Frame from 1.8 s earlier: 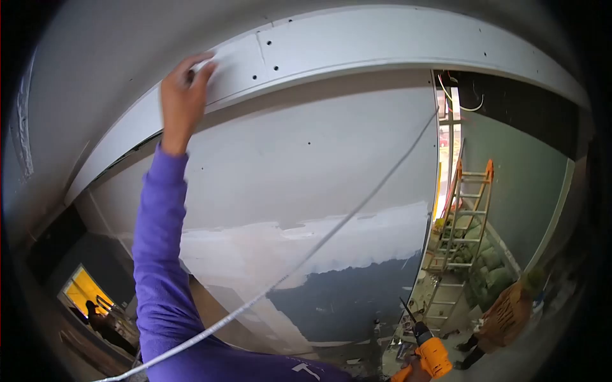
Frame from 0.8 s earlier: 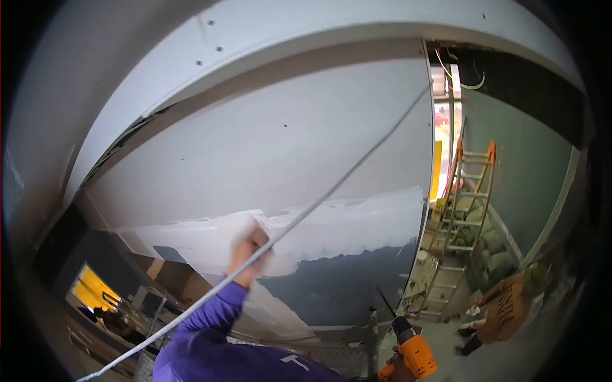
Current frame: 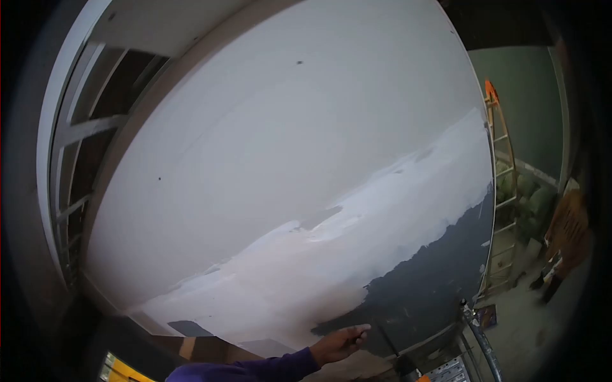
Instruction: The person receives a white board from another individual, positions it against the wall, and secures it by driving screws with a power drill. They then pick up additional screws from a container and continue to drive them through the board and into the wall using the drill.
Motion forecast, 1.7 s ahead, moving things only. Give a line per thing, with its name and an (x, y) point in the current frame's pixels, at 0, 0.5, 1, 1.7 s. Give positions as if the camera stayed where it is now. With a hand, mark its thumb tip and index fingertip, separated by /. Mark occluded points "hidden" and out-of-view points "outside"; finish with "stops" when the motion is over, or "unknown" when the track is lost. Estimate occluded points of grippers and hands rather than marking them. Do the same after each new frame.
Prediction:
black drywall screw: hidden (263, 291) (144, 189) hidden

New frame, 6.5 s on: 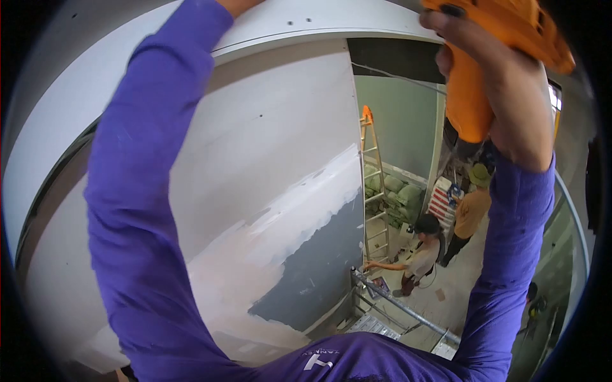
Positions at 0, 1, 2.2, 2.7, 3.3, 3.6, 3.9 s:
orange cordless drill: (492, 38) (357, 278) outside hidden hidden hidden hidden
black drywall screw: hidden hidden (115, 163) (59, 71) (59, 120) stops
left hand: outside (206, 285)/(212, 286) (82, 232)/(87, 215) (54, 145)/(32, 91) (56, 143)/(37, 95) (57, 143)/(35, 96) (53, 157)/(28, 117)
right hand: (445, 32)/(436, 24) (343, 296)/(329, 273) outside unknown

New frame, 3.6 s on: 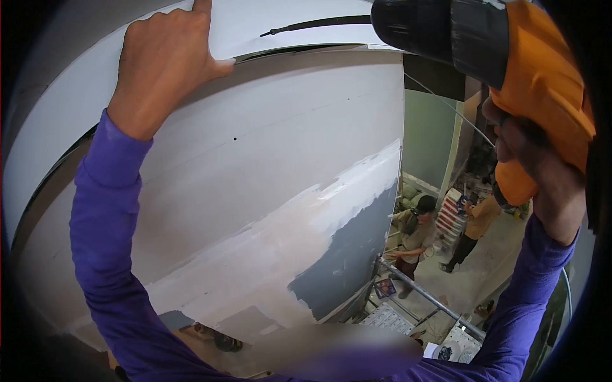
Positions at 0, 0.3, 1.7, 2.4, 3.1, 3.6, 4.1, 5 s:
orange cordless drill: (535, 81) (532, 76) (525, 54) (494, 22) (553, 181) (415, 300) (400, 325) (430, 307)
handful of black screws: hidden hidden hidden hidden hidden (288, 323) (278, 308) (285, 263)
black drywall screw: (267, 33) (264, 35) (259, 37) stops
left hand: (213, 59)/outside (224, 66)/(192, 10) (207, 45)/(216, 60) (210, 48)/(218, 53) (212, 147)/(219, 158) (285, 316)/(288, 317) (275, 298)/(278, 303) (284, 246)/(287, 250)
right hand: (515, 131)/(506, 98) (520, 108)/(504, 72) (511, 80)/(499, 73) (479, 75)/(471, 62) (515, 196)/(524, 147) (383, 306)/(394, 287) (369, 326)/(385, 307) (401, 310)/(413, 294)

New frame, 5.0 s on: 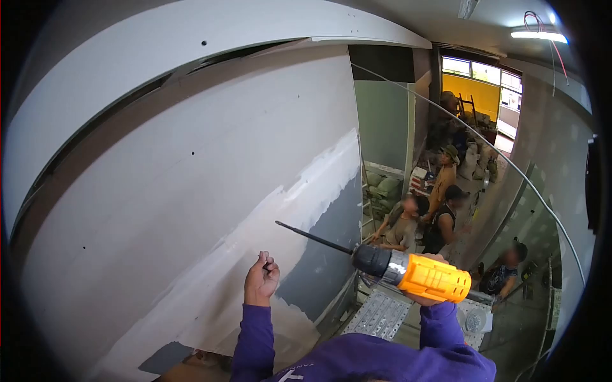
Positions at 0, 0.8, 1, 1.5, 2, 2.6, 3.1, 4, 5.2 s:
orange cordless drill: (424, 277) (413, 274) (412, 275) (412, 262) (418, 260) (503, 51) (507, 30) (473, 35) outside
handful of black screws: (267, 268) (295, 234) (297, 236) hidden hidden hidden hidden hidden hidden
black drywall screw: hidden (285, 227) (283, 225) (291, 215) (280, 207) outside (213, 1) (199, 10) (198, 12)
left hand: (261, 252)/(266, 255) (281, 210)/(292, 216) (281, 212)/(293, 219) (281, 205)/(295, 215) (277, 204)/(291, 211) outside outside/(181, 7) outside/(185, 4) outside/(178, 3)
right hand: (395, 286)/(402, 268) (397, 282)/(401, 268) (398, 286)/(401, 269) (396, 269)/(401, 253) (392, 281)/(393, 262) (480, 97)/(467, 70) (465, 34)/(455, 2) (434, 16)/outside (404, 3)/outside

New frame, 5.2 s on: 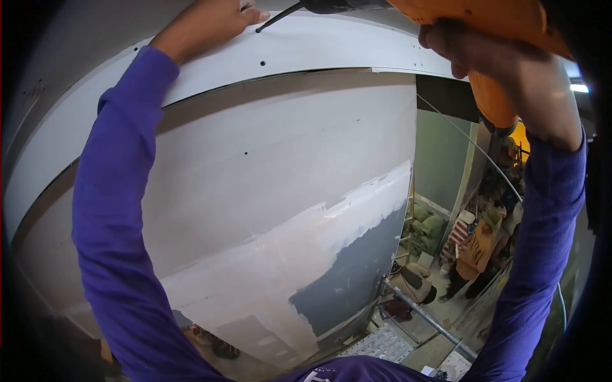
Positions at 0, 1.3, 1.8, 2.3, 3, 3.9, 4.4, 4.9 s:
orange cordless drill: (483, 24) (462, 57) (365, 354) (325, 333) (334, 346) (399, 278) (455, 312) hidden
black drywall screw: hidden hidden hidden hidden (231, 328) (236, 198) (220, 107) (68, 137)
left hand: (261, 10)/(238, 19) outside (270, 339)/(267, 339) (234, 310)/(236, 317) (229, 325)/(240, 337) (75, 268)/(69, 259) unknown
right hand: (439, 55)/(427, 10) (421, 116)/(418, 58) (342, 353)/(350, 339) (316, 348)/(314, 334) (335, 359)/(326, 341) (361, 292)/(359, 277) (392, 306)/(399, 274) unknown

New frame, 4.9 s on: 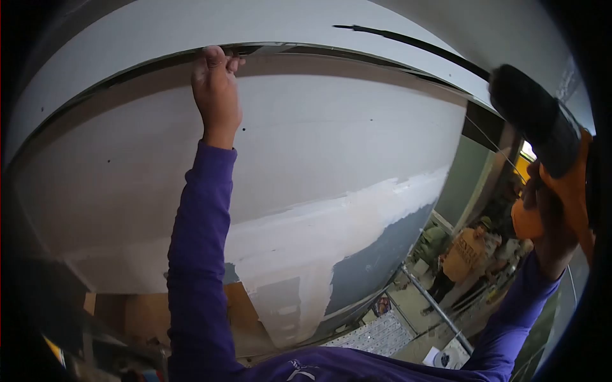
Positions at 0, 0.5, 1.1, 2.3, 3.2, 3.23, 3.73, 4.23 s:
orange cordless drill: (564, 172) (574, 116) (578, 112) (547, 74) (525, 139) (520, 140) (418, 306) (443, 286)
black drywall screw: (341, 27) (299, 30) (300, 26) (295, 26) stops
left hand: (211, 47)/(223, 62) (219, 44)/(233, 52) (205, 47)/(216, 43) (193, 24)/(193, 9) (203, 82)/(213, 66) (205, 94)/(217, 78) (308, 211)/(305, 208) (356, 146)/(362, 142)
right hand: (541, 187)/(544, 158) (547, 172)/(539, 148) (557, 153)/(554, 128) (514, 119)/(522, 56) (530, 195)/(543, 130) (531, 203)/(546, 139) (404, 293)/(412, 271) (430, 279)/(440, 258)

